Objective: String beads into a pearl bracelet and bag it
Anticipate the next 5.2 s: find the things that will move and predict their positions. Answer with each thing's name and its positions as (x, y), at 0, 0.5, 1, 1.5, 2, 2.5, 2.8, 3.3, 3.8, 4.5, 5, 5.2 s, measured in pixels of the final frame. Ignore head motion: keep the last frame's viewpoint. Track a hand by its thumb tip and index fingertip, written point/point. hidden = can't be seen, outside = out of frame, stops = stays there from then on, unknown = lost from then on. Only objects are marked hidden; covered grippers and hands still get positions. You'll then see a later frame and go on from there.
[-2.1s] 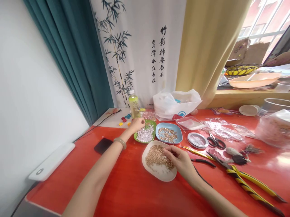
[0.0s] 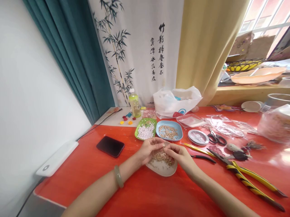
thin beading wire with pearls and gold beads: (164, 147) (164, 146) (167, 142) (169, 142) (166, 143) (167, 143) (167, 143) (166, 144) (166, 144) (163, 148) stops
left hand: (164, 145)/(163, 142) (156, 139)/(157, 138) (156, 145)/(161, 146) (161, 148)/(163, 149) (161, 142)/(162, 142) (155, 141)/(158, 139) (152, 142)/(156, 145) (154, 146)/(155, 148) (155, 147)/(154, 148) (162, 143)/(161, 143) (163, 144)/(161, 144) (163, 145)/(161, 144)
right hand: (164, 149)/(167, 155) (164, 147)/(166, 153) (167, 144)/(169, 152) (169, 144)/(170, 151) (167, 144)/(171, 153) (167, 145)/(170, 153) (167, 145)/(169, 153) (166, 145)/(169, 153) (166, 145)/(169, 153) (163, 150)/(166, 157) stops

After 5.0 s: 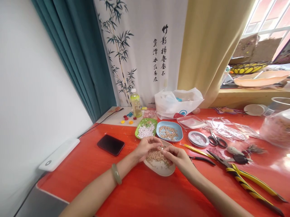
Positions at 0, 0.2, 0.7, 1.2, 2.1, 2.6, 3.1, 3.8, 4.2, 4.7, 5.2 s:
left hand: (162, 144)/(160, 144) (163, 145)/(161, 144) (163, 147)/(163, 146) (150, 132)/(151, 131) (145, 135)/(146, 137) (161, 140)/(161, 139) (161, 142)/(161, 141) stops

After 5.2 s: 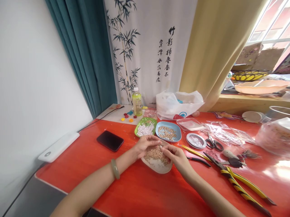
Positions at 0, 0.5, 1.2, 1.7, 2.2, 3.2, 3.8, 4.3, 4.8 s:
thin beading wire with pearls and gold beads: (160, 146) (160, 145) (161, 146) (161, 146) (164, 148) (158, 152) (160, 148) stops
left hand: (161, 143)/(159, 141) (161, 143)/(159, 141) (161, 143)/(159, 143) (161, 143)/(161, 144) (161, 161)/(162, 157) (160, 143)/(158, 143) stops
right hand: (161, 147)/(164, 156) (161, 148)/(164, 155) (162, 147)/(163, 153) (161, 148)/(162, 153) (166, 147)/(166, 151) (158, 154)/(158, 158) (161, 149)/(162, 156) stops

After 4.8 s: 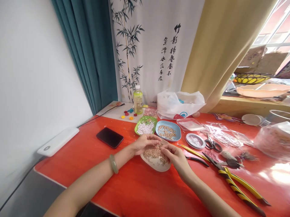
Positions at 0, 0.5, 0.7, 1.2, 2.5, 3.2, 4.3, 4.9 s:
left hand: (160, 143)/(161, 141) (153, 135)/(153, 134) (151, 150)/(154, 150) (156, 151)/(158, 153) (160, 145)/(160, 144) (158, 142)/(158, 139) (137, 132)/(139, 134) (160, 140)/(160, 139)

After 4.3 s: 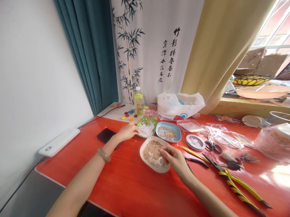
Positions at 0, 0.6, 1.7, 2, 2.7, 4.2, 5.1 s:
left hand: (137, 133)/(139, 135) (159, 141)/(160, 140) (160, 143)/(158, 141) (161, 145)/(159, 143) (157, 140)/(157, 141) (160, 143)/(160, 143) (160, 145)/(160, 144)

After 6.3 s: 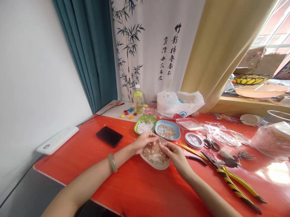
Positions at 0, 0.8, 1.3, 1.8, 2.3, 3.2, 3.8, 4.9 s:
left hand: (159, 138)/(158, 140) (141, 132)/(144, 134) (140, 132)/(142, 134) (139, 131)/(142, 134) (137, 130)/(141, 133) (137, 133)/(139, 133) (159, 142)/(159, 141) (160, 144)/(159, 142)

